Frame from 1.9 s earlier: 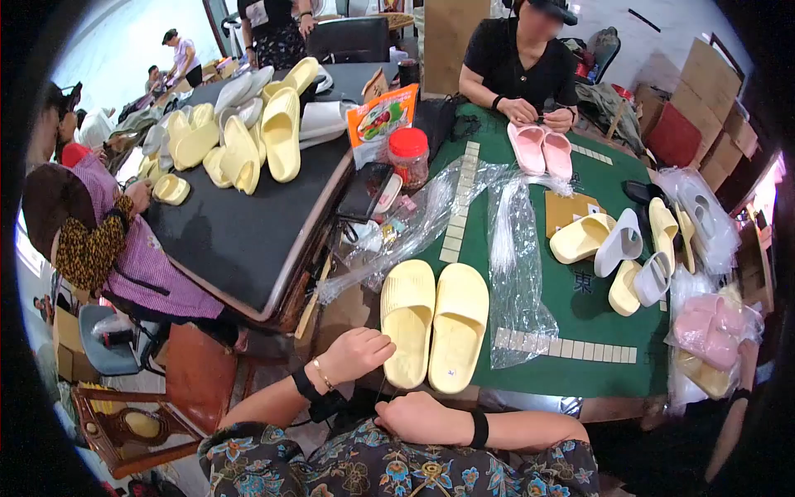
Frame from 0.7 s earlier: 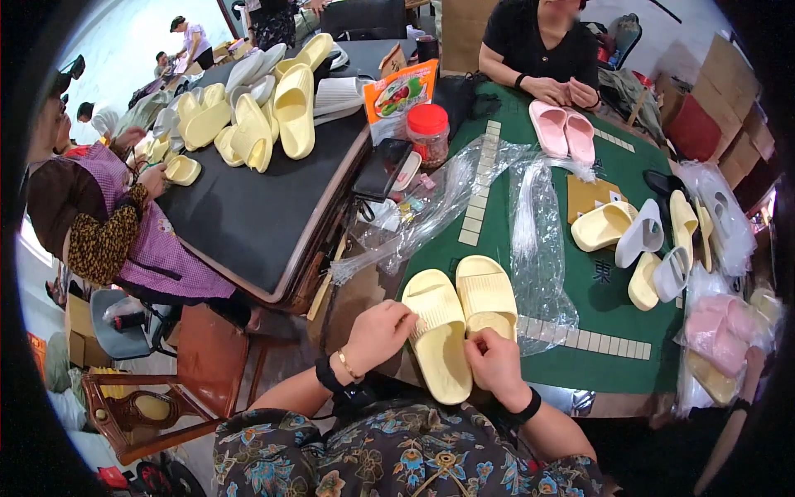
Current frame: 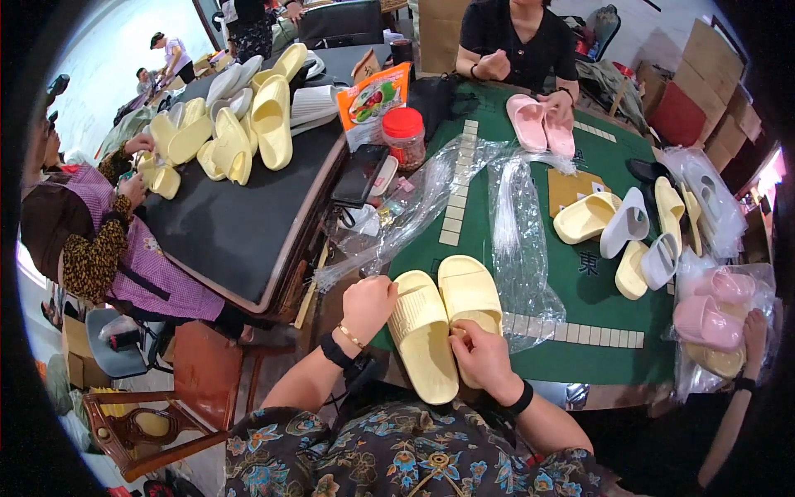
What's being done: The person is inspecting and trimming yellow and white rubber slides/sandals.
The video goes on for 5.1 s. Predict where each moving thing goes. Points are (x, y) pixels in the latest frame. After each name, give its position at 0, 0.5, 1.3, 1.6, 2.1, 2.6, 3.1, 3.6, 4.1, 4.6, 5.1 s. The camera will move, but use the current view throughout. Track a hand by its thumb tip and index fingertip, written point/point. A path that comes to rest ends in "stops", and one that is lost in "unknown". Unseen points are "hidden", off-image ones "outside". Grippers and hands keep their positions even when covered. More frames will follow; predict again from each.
yellow ribbed slide, right foot: (472, 311) (467, 326) (467, 326) (467, 326) (467, 326) (467, 326) (467, 326) (467, 326) (467, 326) (467, 326) (473, 311)
thin plastic loop tie: (429, 303) (438, 281) (433, 277) (431, 276) (431, 279) (433, 278) (442, 275) (445, 278) (439, 277) (443, 283) hidden
left hand: (394, 286)/(386, 290) (398, 282)/(390, 287) (424, 282)/(422, 278) (422, 280)/(421, 278) (421, 279)/(420, 278) (425, 282)/(424, 278) (439, 280)/(441, 277) (446, 283)/(443, 281) (440, 282)/(438, 277) (443, 289)/(435, 289) (268, 179)/(263, 180)
right hand: (454, 339)/(456, 329) (487, 265)/(491, 268) (441, 281)/(442, 279) (442, 282)/(442, 280) (442, 283)/(442, 280) (441, 281)/(442, 279) (449, 281)/(450, 276) (451, 280)/(452, 274) (447, 282)/(449, 276) (447, 287)/(449, 283) (500, 303)/(504, 278)

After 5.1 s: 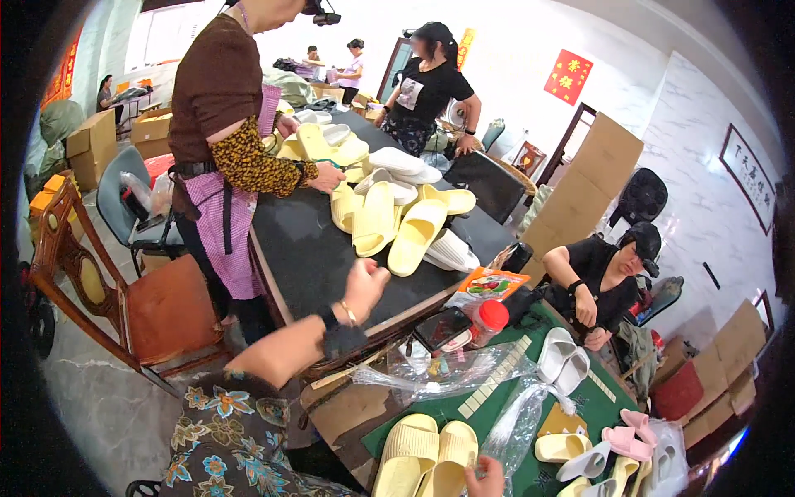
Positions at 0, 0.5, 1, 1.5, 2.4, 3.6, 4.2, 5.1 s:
yellow ribbed slide, left foot: (406, 458) (407, 451) (527, 466) (586, 469) (586, 469) (586, 469) (586, 469) hidden
yellow ribbed slide, right foot: (452, 465) (461, 468) (591, 483) outside outside outside outside hidden
yellow ribbed slide, left foot: (375, 219) (371, 212) (375, 193) (485, 396) (378, 431) (398, 446) stops
yellow ribbed slide, right foot: hidden hidden (358, 170) (487, 336) (418, 461) (434, 472) (434, 472) (436, 464)
left hand: (384, 271)/(376, 266) (364, 246)/(362, 247) (345, 225)/(347, 215) (403, 338)/(435, 324) (411, 390)/(411, 386) (382, 407)/(383, 398) (387, 382)/(385, 382) (372, 329)/(369, 328)
right hand: (468, 471)/(482, 457) (473, 484)/(477, 478) (596, 494)/(597, 490) (553, 479)/(562, 470) (427, 468)/(455, 448) (480, 435)/(479, 434) outside (433, 479)/(440, 470)

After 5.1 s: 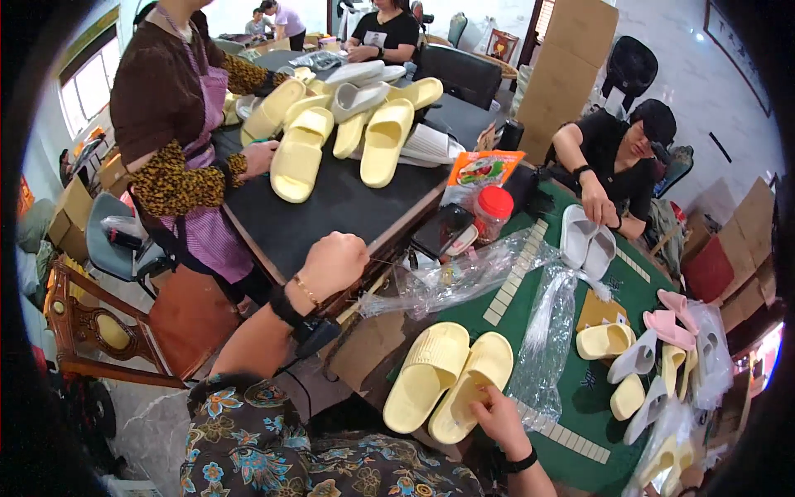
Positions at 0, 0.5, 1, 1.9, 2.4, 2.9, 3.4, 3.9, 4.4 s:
yellow ribbed slide, left foot: (426, 376) (426, 376) (426, 376) (426, 376) (426, 376) (427, 376) (425, 396) stops
thin plastic loop tie: (384, 262) hidden hidden (405, 430) (414, 409) (443, 373) (461, 364) (465, 357) (472, 345)
left hand: (361, 256)/(360, 256) (343, 201)/(338, 203) (371, 276)/(376, 272) (389, 410)/(405, 408) (405, 392)/(415, 387) (423, 341)/(417, 343) (427, 321)/(419, 322) (433, 337)/(426, 336) (464, 346)/(462, 344)
right hand: (473, 404)/(480, 391) (479, 400)/(482, 391) (497, 393)/(520, 361) (407, 466)/(416, 465) (402, 439)/(408, 441) (454, 395)/(452, 396) (506, 380)/(507, 375) (506, 354)/(509, 346) (481, 353)/(482, 349)

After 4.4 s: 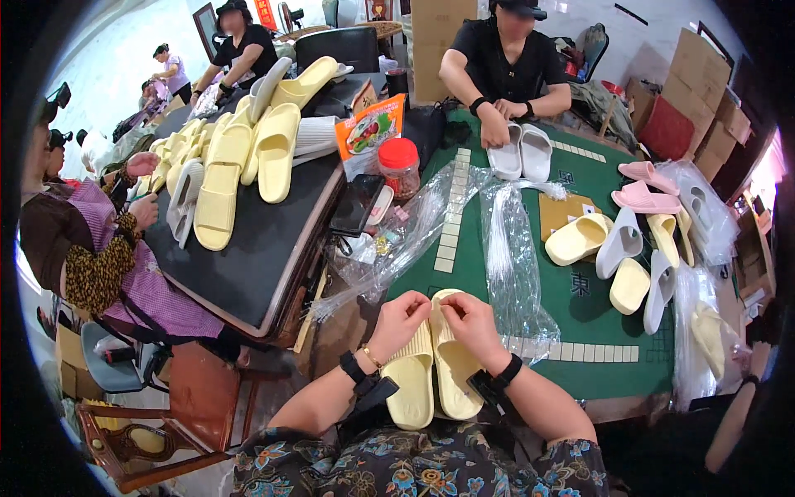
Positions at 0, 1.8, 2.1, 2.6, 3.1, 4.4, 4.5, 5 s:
yellow ribbed slide, left foot: (217, 205) (217, 205) (217, 205) (217, 205) (217, 205) (247, 228) (296, 256) (385, 296)
yellow ribbed slide, right foot: (229, 147) (229, 147) (229, 147) (229, 147) (229, 147) (289, 150) (379, 194) (488, 320)
thin plastic loop tie: (435, 302) (451, 300) (455, 299) (455, 294) (452, 296) hidden hidden hidden
left hand: (427, 306)/(425, 304) (443, 303)/(441, 300) (449, 304)/(446, 302) (448, 303)/(443, 301) (442, 304)/(439, 301) (212, 277)/(214, 267) (242, 284)/(245, 276) (331, 306)/(331, 301)
right hand: (446, 306)/(446, 301) (454, 305)/(456, 305) (458, 302)/(461, 305) (457, 300)/(462, 299) (461, 301)/(461, 294) (570, 279)/(579, 256) (541, 278)/(543, 256) (548, 306)/(538, 306)

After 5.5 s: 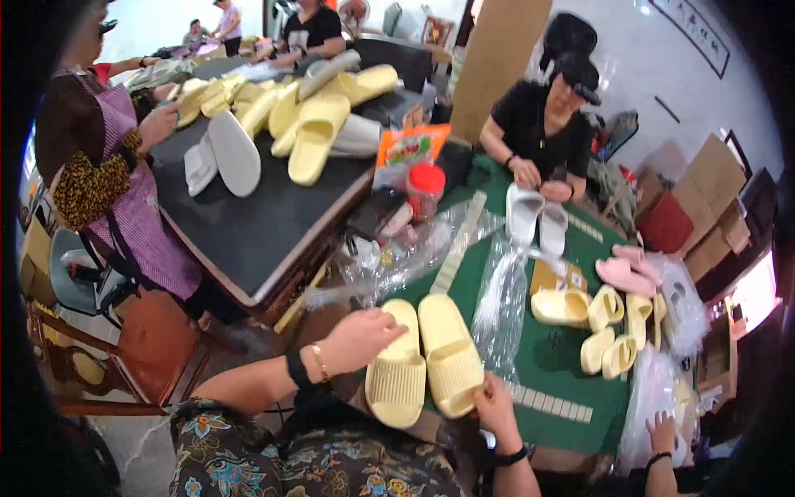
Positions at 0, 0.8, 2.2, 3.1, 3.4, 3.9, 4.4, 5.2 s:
yellow ribbed slide, left foot: (396, 364) (396, 346) stops
thin plastic loop tie: hidden hidden hidden hidden hidden (349, 288) (422, 380) (414, 408)
left hand: (386, 347)/(401, 338) (417, 368)/(415, 354) (294, 210)/(299, 217) (367, 341)/(370, 336) (357, 322)/(358, 318) (336, 287)/(337, 283) (407, 373)/(412, 372) (391, 401)/(388, 394)
right hand: (475, 392)/(481, 379) (499, 367)/(504, 353) (473, 375)/(476, 363) (384, 343)/(381, 331) (405, 331)/(398, 338) (532, 342)/(525, 352) (438, 398)/(440, 397) (428, 425)/(434, 426)

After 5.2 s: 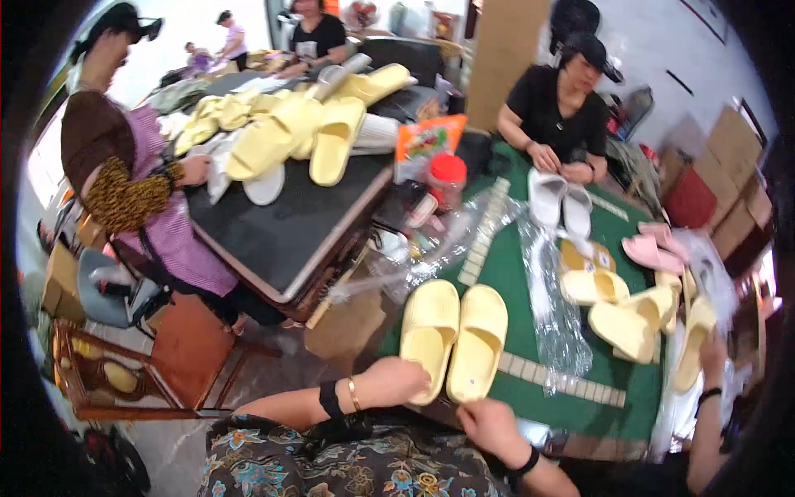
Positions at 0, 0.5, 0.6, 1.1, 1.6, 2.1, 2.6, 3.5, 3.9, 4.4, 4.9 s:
yellow ribbed slide, left foot: (429, 338) (429, 338) (429, 338) (429, 334) (425, 348) (423, 361) stops
yellow ribbed slide, right foot: (477, 343) (477, 343) (477, 343) (477, 335) (469, 346) (462, 353) stops
thin plastic loop tie: (446, 396) (454, 353) (456, 352) (450, 347) (459, 334) (467, 322) (474, 311) (467, 313) stops
left hand: (423, 390)/(420, 383) (428, 360)/(437, 341) (431, 362)/(441, 345) (430, 349)/(434, 340) (422, 289)/(419, 292) (436, 302)/(435, 302) (470, 309)/(469, 308) (460, 316)/(459, 311) stops
right hand: (461, 413)/(467, 414) (469, 369)/(473, 370) (469, 362)/(473, 360) (466, 364)/(468, 353) (510, 308)/(516, 313) (508, 309)/(510, 308) (476, 308)/(474, 310) (474, 316)/(472, 313) stops

